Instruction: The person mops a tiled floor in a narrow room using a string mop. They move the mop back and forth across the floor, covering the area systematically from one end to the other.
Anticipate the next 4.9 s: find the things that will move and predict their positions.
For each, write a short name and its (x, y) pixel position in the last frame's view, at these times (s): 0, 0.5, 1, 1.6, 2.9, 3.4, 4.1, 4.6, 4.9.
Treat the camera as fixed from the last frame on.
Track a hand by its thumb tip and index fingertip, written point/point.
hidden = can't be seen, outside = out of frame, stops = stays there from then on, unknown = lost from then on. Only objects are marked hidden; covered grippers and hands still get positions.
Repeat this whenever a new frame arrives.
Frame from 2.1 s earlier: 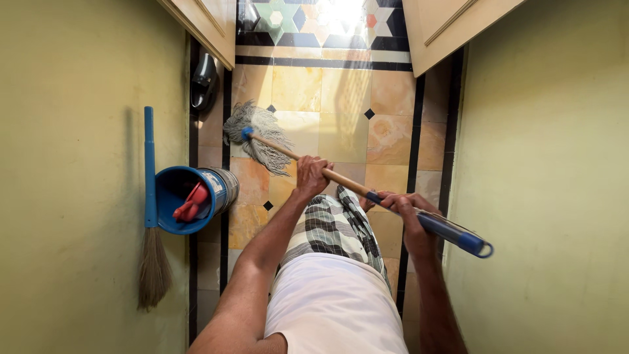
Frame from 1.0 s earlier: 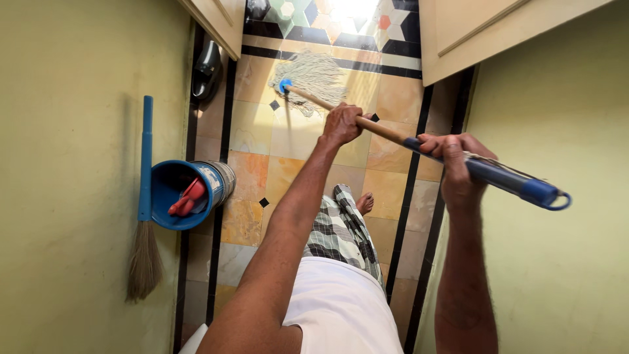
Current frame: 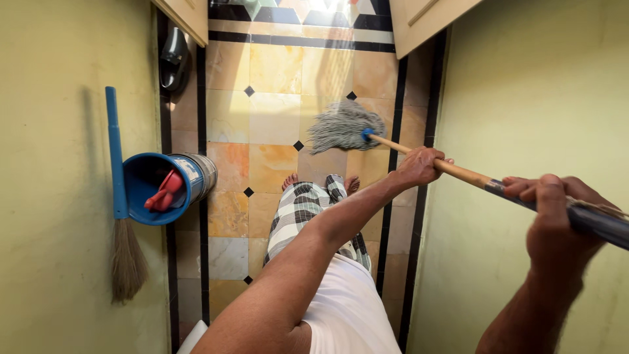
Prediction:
string mop with wooden handle and blue grip: (403, 149) (406, 181) (242, 161) (332, 150) (311, 59) (417, 64) (275, 126) (255, 148) (362, 163)
left hand: (454, 160)/(441, 168) (421, 177)/(407, 181) (292, 158)/(283, 170) (383, 161)/(373, 167) (343, 85)/(334, 89) (447, 99)/(431, 106) (327, 144)/(319, 150) (308, 148)/(300, 158) (412, 164)/(397, 173)
right hand: (547, 180)/(523, 199) (442, 193)/(436, 204) (350, 178)/(339, 186) (475, 194)/(458, 210) (419, 100)/(407, 104) (497, 107)/(481, 118) (412, 147)/(401, 162) (377, 149)/(369, 161) (502, 188)/(485, 212)

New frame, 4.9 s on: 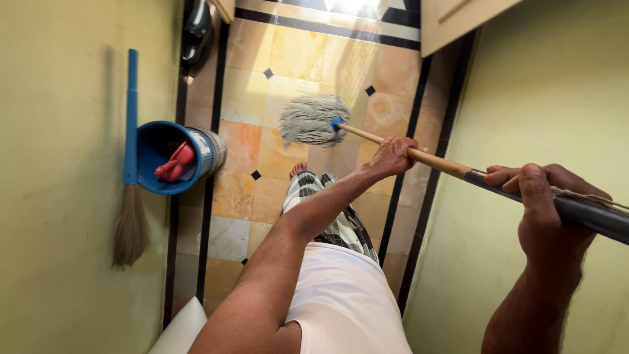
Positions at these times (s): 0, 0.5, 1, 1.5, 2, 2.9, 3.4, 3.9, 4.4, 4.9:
string mop with wooden handle and blue grip: (378, 140) (466, 220) (351, 200) (338, 200) (445, 220) (298, 252) (362, 277) (459, 346) (368, 346) (260, 318)
left hand: (427, 149)/(410, 157) (472, 215)/(457, 214) (393, 203)/(375, 206) (375, 197)/(364, 203) (471, 228)/(454, 227) (343, 244)/(329, 246) (399, 267)/(388, 269) (482, 348)/(465, 338) (406, 338)/(390, 330) (301, 289)/(292, 289)
right hand: (527, 161)/(506, 186) (519, 251)/(510, 259) (506, 268)/(490, 277) (487, 249)/(473, 260) (525, 301)/(508, 305) (429, 315)/(418, 326) outside outside outside outside

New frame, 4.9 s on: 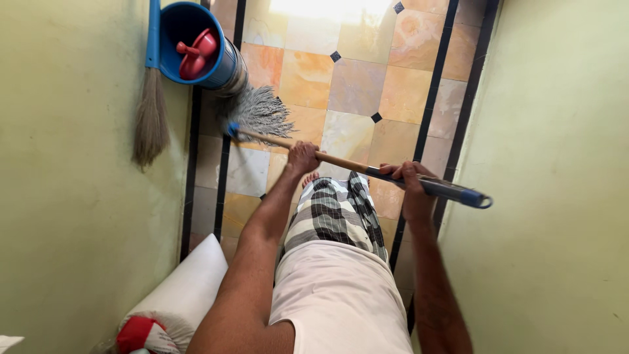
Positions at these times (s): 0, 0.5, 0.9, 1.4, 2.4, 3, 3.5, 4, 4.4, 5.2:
string mop with wooden handle and blue grip: (285, 145) (375, 139) (392, 167) (318, 162) (401, 211) (413, 234) (288, 189) (307, 200) (355, 210) (235, 222)
left hand: (325, 152)/(316, 155) (421, 148)/(405, 154) (392, 166)/(386, 162) (328, 150)/(322, 154) (388, 193)/(384, 191) (403, 197)/(398, 194) (320, 173)/(314, 175) (356, 180)/(346, 187) (356, 202)/(357, 198) (265, 191)/(257, 195)
right hand: (405, 161)/(396, 174) (446, 168)/(433, 183) (300, 155)/(312, 162) (351, 187)/(346, 195) (326, 244)/(320, 235) (401, 292)/(412, 295) (397, 219)/(392, 226) (381, 251)/(376, 265) (261, 217)/(266, 219) (243, 282)/(250, 280)

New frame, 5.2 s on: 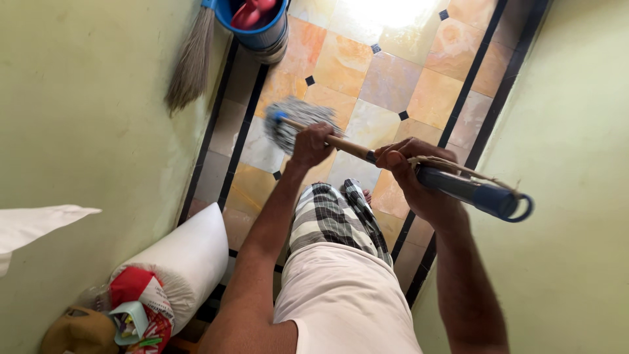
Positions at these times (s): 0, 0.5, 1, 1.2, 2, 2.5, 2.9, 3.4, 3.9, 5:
string mop with wooden handle and blue grip: (330, 140) (310, 144) (416, 180) (447, 195) (374, 67) (356, 62) (303, 145) (344, 100) (370, 70) (461, 97)
left hand: (339, 135)/(329, 138) (349, 147)/(340, 151) (442, 194)/(440, 190) (441, 200)/(439, 197) (384, 93)/(380, 85) (357, 72)/(349, 70) (309, 141)/(301, 155) (350, 96)/(343, 105) (375, 88)/(369, 83) (455, 126)/(450, 111)
right hand: (388, 156)/(385, 163) (425, 174)/(417, 186) (423, 187)/(429, 186) (403, 192)/(410, 197) (435, 136)/(428, 139) outside/(416, 1) (319, 124)/(326, 137) (366, 102)/(367, 117) (360, 114)/(366, 129) (480, 154)/(481, 158)

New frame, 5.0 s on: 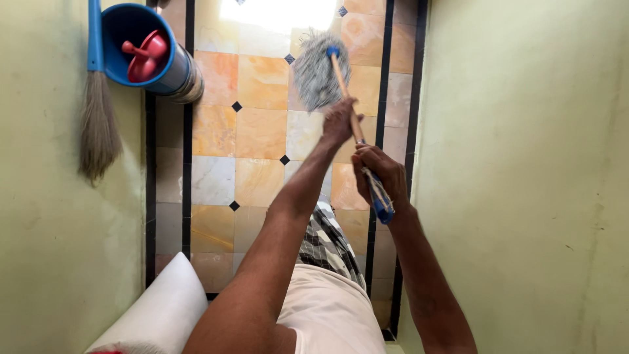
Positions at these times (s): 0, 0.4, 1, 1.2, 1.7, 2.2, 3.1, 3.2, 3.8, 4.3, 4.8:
string mop with wooden handle and blue grip: (345, 93) (403, 117) (350, 171) (358, 164) (275, 146) (226, 137) (384, 148) (364, 143) (221, 156) (259, 164) (344, 171)
left hand: (363, 115)/(355, 101) (423, 139)/(409, 138) (312, 182)/(311, 191) (329, 210)/(324, 222) (247, 190)/(246, 203) (216, 180)/(212, 201) (346, 168)/(341, 180) (325, 173)/(319, 187) (200, 188)/(192, 214) (229, 200)/(216, 222) (312, 184)/(305, 195)
right hand: (356, 154)/(359, 157) (445, 160)/(443, 170) (355, 185)/(353, 152) (328, 174)/(329, 163) (252, 162)/(254, 162) (213, 167)/(216, 166) (353, 155)/(355, 155) (333, 152)/(334, 151) (205, 170)/(205, 166) (244, 177)/(243, 172) (344, 170)/(344, 168)

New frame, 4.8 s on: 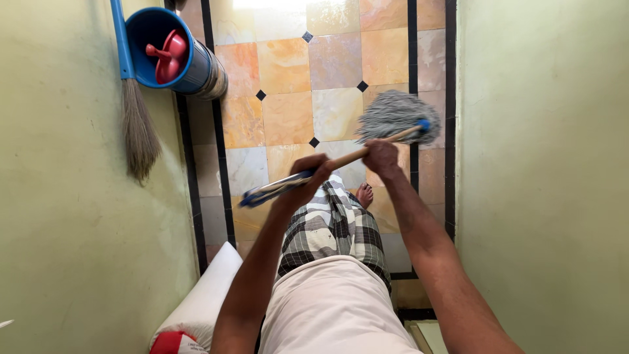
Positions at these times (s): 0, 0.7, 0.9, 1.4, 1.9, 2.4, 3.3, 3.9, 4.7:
string mop with wooden handle and blue grip: (366, 151) (258, 166) (194, 171) (206, 177) (353, 160) (344, 150) (214, 139) (363, 115) (250, 130)
left hand: (332, 165)/(325, 177) (161, 222)/(172, 237) (144, 238)/(153, 247) (190, 224)/(185, 242) (321, 172)/(316, 185) (271, 187)/(278, 190) (250, 144)/(236, 162) (392, 116)/(381, 119) (197, 154)/(199, 176)
right hand: (366, 151)/(367, 150) (243, 182)/(244, 175) (189, 191)/(191, 187) (205, 200)/(212, 193) (353, 161)/(353, 159) (318, 160)/(321, 158) (230, 155)/(234, 149) (357, 126)/(362, 120) (235, 147)/(241, 147)

